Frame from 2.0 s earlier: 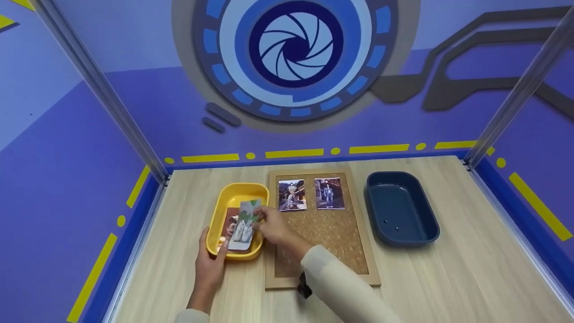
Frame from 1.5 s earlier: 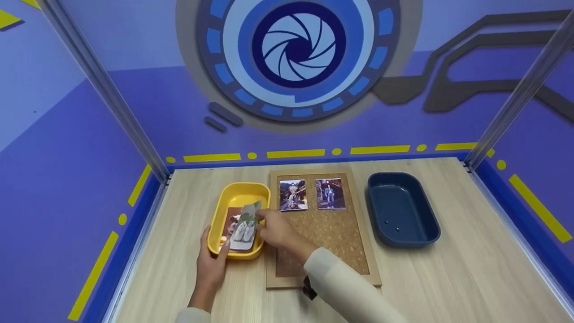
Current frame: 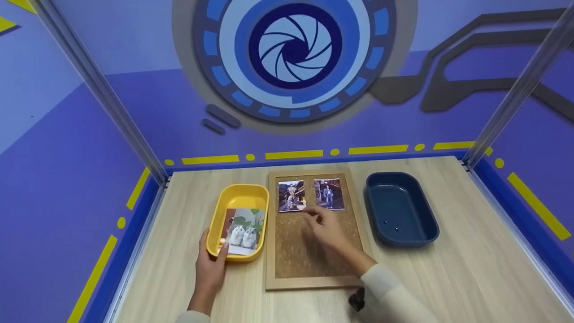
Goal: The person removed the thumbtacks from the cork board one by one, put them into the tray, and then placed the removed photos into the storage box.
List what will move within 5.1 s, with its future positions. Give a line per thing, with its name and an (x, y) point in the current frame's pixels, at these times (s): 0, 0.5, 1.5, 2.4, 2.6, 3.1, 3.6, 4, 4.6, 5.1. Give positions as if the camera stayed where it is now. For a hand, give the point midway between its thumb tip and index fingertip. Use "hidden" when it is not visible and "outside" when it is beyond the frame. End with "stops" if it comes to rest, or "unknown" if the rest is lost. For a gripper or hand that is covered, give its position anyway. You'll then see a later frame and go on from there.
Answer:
left hand: (220, 237) (220, 237) (272, 231) (308, 225) (313, 220) (317, 213) stops
right hand: (306, 217) (334, 227) (339, 226) (341, 217) (341, 216) (339, 211) (336, 207) (335, 206) (333, 201) (331, 197)

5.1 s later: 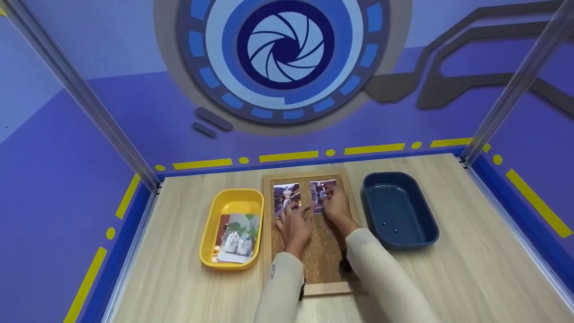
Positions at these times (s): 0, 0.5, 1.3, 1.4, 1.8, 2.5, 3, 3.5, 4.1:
right hand: (328, 199) (327, 195) (327, 192) (327, 192) stops

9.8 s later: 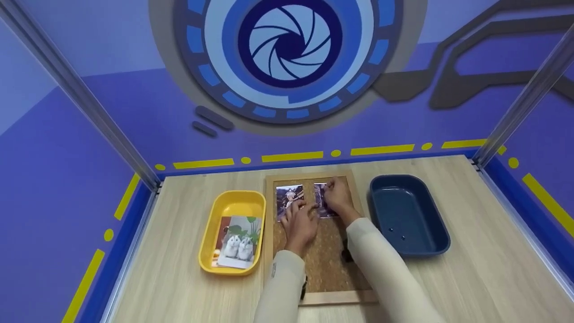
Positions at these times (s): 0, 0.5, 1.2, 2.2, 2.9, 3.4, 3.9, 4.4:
small metal thumbtack: (326, 186) (328, 186) (328, 187) (334, 203) (353, 216) (377, 223) (407, 221) (410, 229)
right hand: (330, 192) (330, 189) (331, 191) (338, 206) (356, 220) (380, 227) (408, 224) (413, 233)

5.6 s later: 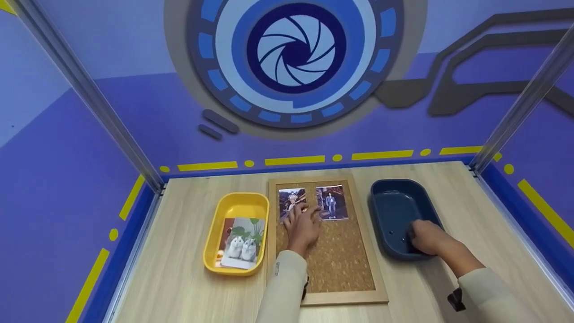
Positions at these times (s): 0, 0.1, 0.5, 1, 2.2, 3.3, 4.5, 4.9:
right hand: (418, 241) (418, 240) (412, 231) (386, 228) (351, 213) (347, 206) stops

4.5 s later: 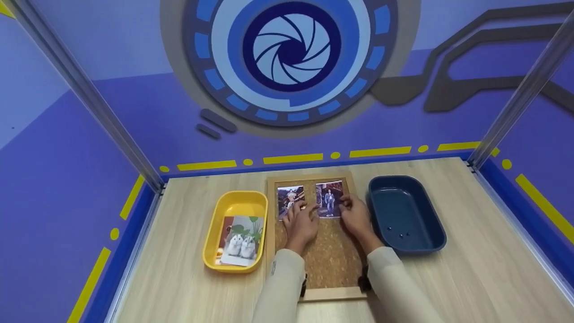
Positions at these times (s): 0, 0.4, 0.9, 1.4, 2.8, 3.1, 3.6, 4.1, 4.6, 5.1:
left hand: (320, 212) (321, 215) (318, 215) (305, 226) (227, 248) stops

